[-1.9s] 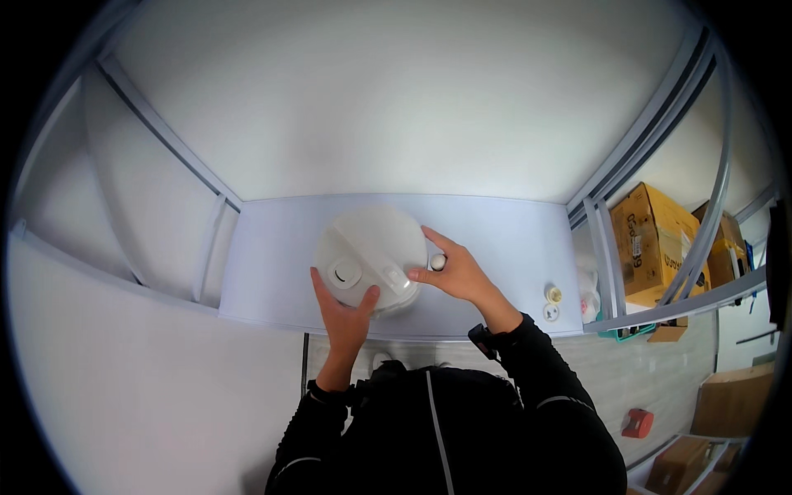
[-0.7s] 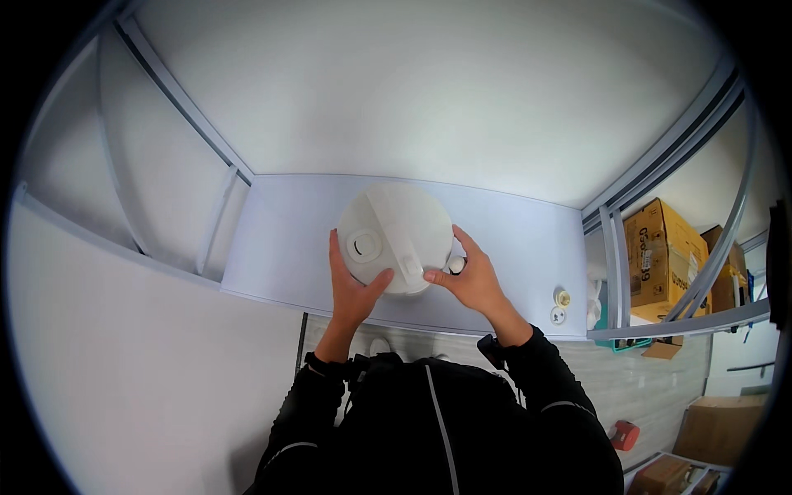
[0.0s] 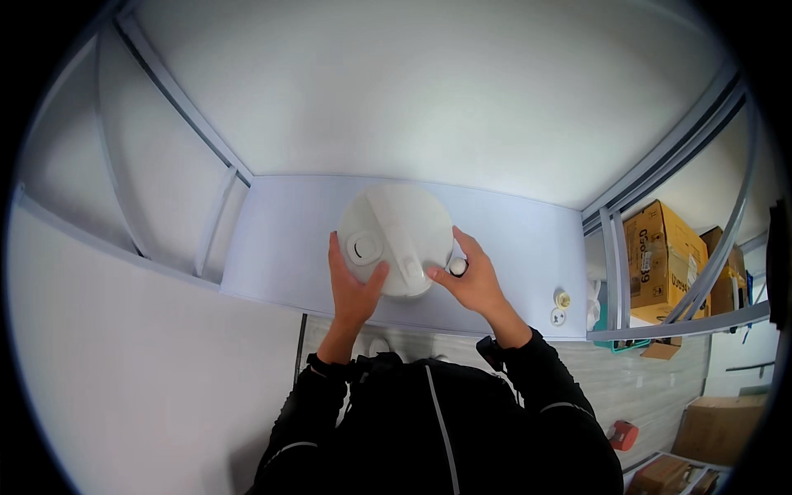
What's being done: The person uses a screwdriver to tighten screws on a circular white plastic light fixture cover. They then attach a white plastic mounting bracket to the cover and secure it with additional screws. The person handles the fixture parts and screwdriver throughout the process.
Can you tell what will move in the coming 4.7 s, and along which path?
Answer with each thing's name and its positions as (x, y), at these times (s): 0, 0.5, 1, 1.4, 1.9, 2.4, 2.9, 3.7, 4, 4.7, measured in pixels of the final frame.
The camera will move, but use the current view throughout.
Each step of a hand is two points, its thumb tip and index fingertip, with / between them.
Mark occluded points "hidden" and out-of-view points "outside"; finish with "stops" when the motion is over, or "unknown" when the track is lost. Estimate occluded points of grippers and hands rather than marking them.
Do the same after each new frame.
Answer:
round white plastic lid: (396, 239) (395, 239) (396, 239) (406, 242) (404, 238) (405, 238) (425, 212) (515, 261) (519, 262) (526, 263)
curved white plastic handle: (396, 236) (396, 237) (394, 238) (402, 240) (401, 236) (401, 235) (416, 206) hidden hidden (506, 265)
stars-and-stripes screwdriver: (457, 266) (456, 265) (459, 264) (474, 262) (470, 263) (468, 269) (500, 265) (581, 322) (578, 325) (551, 327)
left hand: (382, 265)/(334, 234) (380, 263)/(335, 238) (380, 264)/(337, 235) (380, 261)/(346, 223) (378, 255)/(346, 218) (380, 254)/(348, 218) (389, 240)/(352, 191) (465, 242)/(489, 238) (470, 260)/(488, 242) (507, 287)/(503, 245)
right hand: (428, 271)/(453, 229) (429, 267)/(453, 228) (433, 265)/(451, 231) (446, 264)/(465, 239) (443, 261)/(462, 240) (439, 265)/(460, 238) (464, 257)/(497, 213) (528, 318)/(519, 299) (527, 331)/(512, 316) (538, 326)/(543, 317)

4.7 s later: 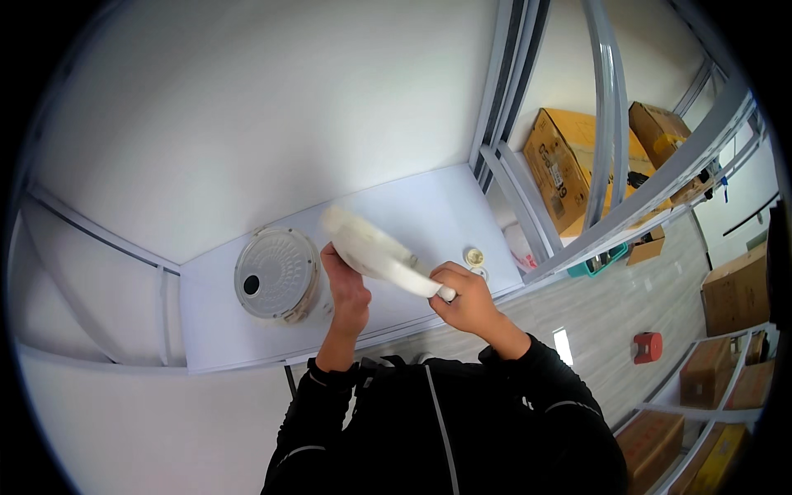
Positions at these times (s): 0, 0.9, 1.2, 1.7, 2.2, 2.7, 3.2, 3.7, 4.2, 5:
round white plastic lid: (377, 245) (408, 242) (445, 230) (438, 237) (415, 259) (413, 261) (412, 258) (414, 256) (406, 264) (378, 262)
curved white plastic handle: (350, 257) (371, 279) (339, 296) (344, 303) (366, 282) (344, 295) (362, 288) (357, 283) (377, 264) (369, 251)
stars-and-stripes screwdriver: (445, 293) (445, 279) (480, 283) (488, 283) (475, 298) (474, 298) (474, 296) (473, 290) (466, 294) (449, 293)
left hand: (352, 278)/(347, 240) (389, 272)/(369, 266) (278, 281)/(290, 270) (291, 284)/(311, 266) (349, 277)/(359, 266) (296, 292)/(318, 277) (327, 290)/(344, 271) (313, 276)/(333, 264) (375, 276)/(364, 249) (340, 269)/(336, 266)
right hand: (432, 298)/(430, 287) (416, 281)/(423, 276) (464, 270)/(461, 265) (470, 284)/(462, 274) (453, 312)/(448, 302) (453, 315)/(446, 304) (454, 313)/(447, 303) (452, 305)/(443, 295) (448, 303)/(434, 297) (421, 298)/(418, 271)

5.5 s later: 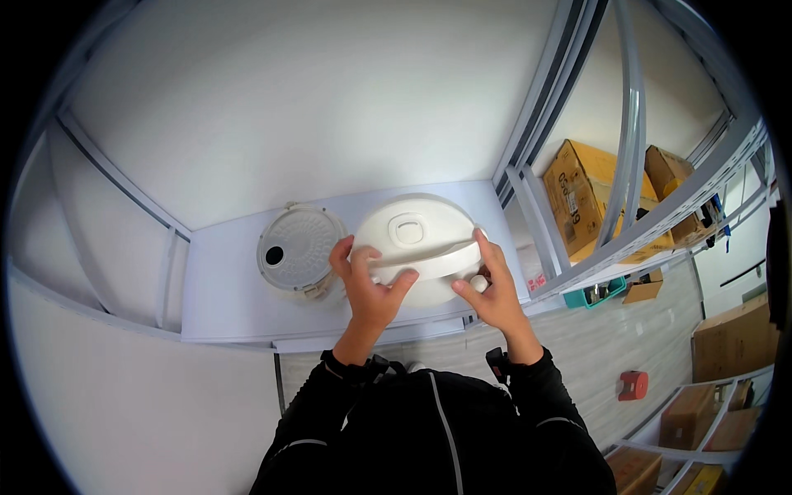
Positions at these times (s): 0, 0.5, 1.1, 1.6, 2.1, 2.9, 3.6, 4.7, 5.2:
round white plastic lid: (416, 249) (439, 246) (444, 245) (444, 247) (439, 250) (442, 251) (447, 243) (429, 252) (430, 257)
curved white plastic handle: (423, 265) (445, 258) (450, 266) (449, 265) (440, 276) (440, 283) (451, 274) (442, 278) (440, 285)
stars-and-stripes screwdriver: (478, 285) (492, 294) (500, 291) (502, 291) (504, 294) (507, 297) (506, 272) hidden hidden
left hand: (409, 271)/(374, 251) (398, 276)/(372, 223) (401, 274)/(387, 225) (400, 267)/(387, 226) (384, 265)/(378, 229) (382, 270)/(379, 235) (401, 271)/(394, 229) (405, 274)/(395, 230) (395, 276)/(394, 237)
right hand: (454, 286)/(476, 231) (484, 261)/(494, 232) (511, 248)/(502, 229) (496, 258)/(513, 233) (501, 252)/(501, 236) (502, 258)/(507, 233) (482, 277)/(496, 241) (475, 286)/(480, 263) (472, 293)/(475, 267)

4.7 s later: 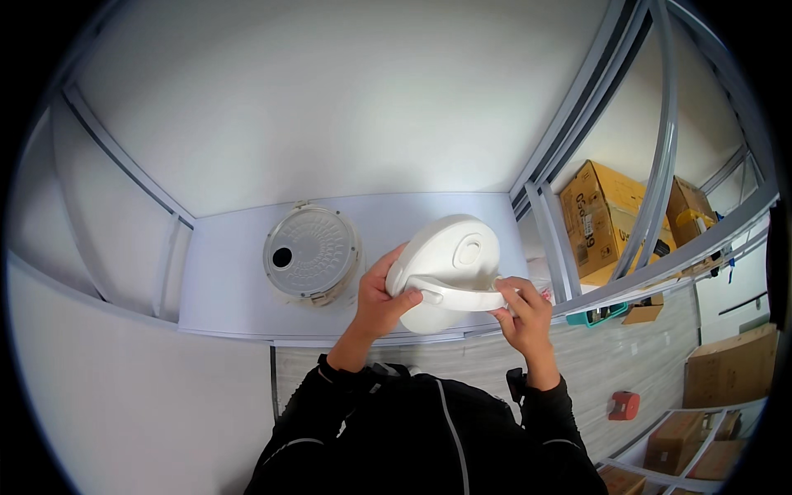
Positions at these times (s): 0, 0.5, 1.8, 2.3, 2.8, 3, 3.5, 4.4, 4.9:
round white plastic lid: (445, 270) (447, 275) (464, 280) (461, 267) (450, 264) (451, 262) (445, 278) (430, 288) (426, 289)
curved white plastic handle: (457, 298) (454, 305) (455, 325) (449, 301) (439, 296) (439, 295) (423, 279) hidden hidden
stars-and-stripes screwdriver: hidden hidden (522, 317) (524, 314) (519, 309) (520, 308) (479, 303) (494, 337) (483, 346)
left hand: (420, 292)/(412, 244) (410, 294)/(411, 252) (394, 312)/(396, 268) (430, 311)/(382, 231) (424, 304)/(384, 238) (424, 303)/(383, 236) (406, 268)/(413, 259) (391, 278)/(419, 284) (398, 285)/(377, 267)
right hand: (488, 308)/(496, 285) (485, 315)/(490, 289) (496, 327)/(515, 274) (489, 315)/(514, 278) (488, 306)/(506, 279) (489, 303)/(507, 276) (450, 314)/(459, 259) (475, 298)/(473, 301) (467, 304)/(468, 304)

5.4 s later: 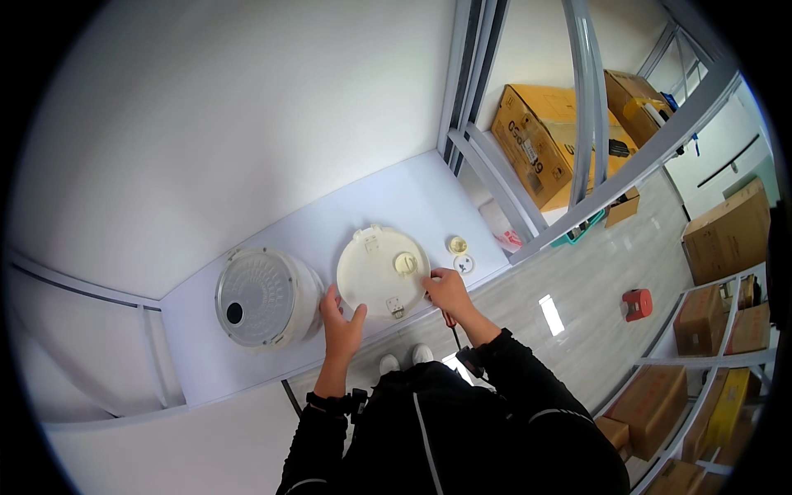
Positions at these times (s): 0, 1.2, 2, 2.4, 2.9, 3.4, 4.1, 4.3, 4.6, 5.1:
stars-and-stripes screwdriver: (449, 318) (538, 295) (577, 269) (579, 268) (571, 268) (570, 267) (567, 264) (558, 265) (543, 285) (503, 356)
small metal screw: hidden hidden hidden hidden hidden hidden (453, 251) (474, 255) hidden hidden
left hand: (362, 307)/(332, 286) (451, 280)/(450, 272) (455, 269)/(450, 271) (458, 266)/(454, 267) (458, 266)/(455, 262) (456, 265)/(455, 263) (450, 254)/(451, 249) (471, 258)/(472, 253) (505, 280)/(508, 276) (463, 343)/(466, 337)
right hand: (421, 278)/(425, 280) (523, 299)/(522, 274) (567, 284)/(563, 267) (568, 283)/(564, 266) (560, 285)/(555, 268) (559, 283)/(555, 267) (556, 279)/(551, 263) (548, 281)/(543, 263) (530, 298)/(530, 282) (486, 361)/(490, 351)

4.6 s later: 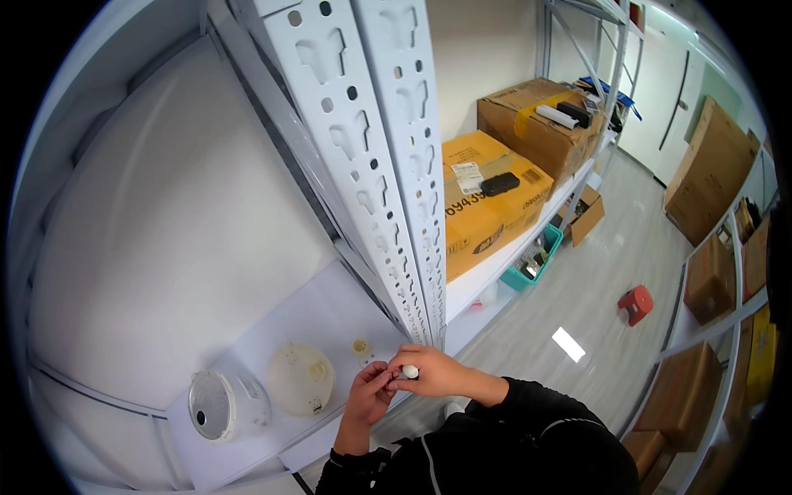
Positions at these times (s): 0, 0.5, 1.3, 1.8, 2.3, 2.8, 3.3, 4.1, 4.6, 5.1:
stars-and-stripes screwdriver: (407, 372) (380, 440) (369, 478) (374, 480) outside outside outside (345, 480) (332, 407) (315, 387)
small metal screw: hidden hidden hidden hidden (366, 471) (361, 494) (360, 491) (317, 480) (302, 417) (299, 404)
left hand: (384, 372)/(386, 368) (356, 431)/(356, 426) (334, 458)/(340, 457) (351, 463)/(359, 464) (360, 471)/(362, 470) outside/(357, 494) outside/(357, 491) (329, 472)/(326, 466) (328, 426)/(307, 407) (334, 412)/(316, 394)
right hand: (394, 387)/(390, 373) (364, 445)/(364, 437) (357, 479)/(355, 475) (353, 480)/(354, 474) outside/(454, 466) outside/(417, 478) outside/(408, 484) (345, 484)/(358, 454) (331, 413)/(339, 383) (318, 395)/(314, 371)

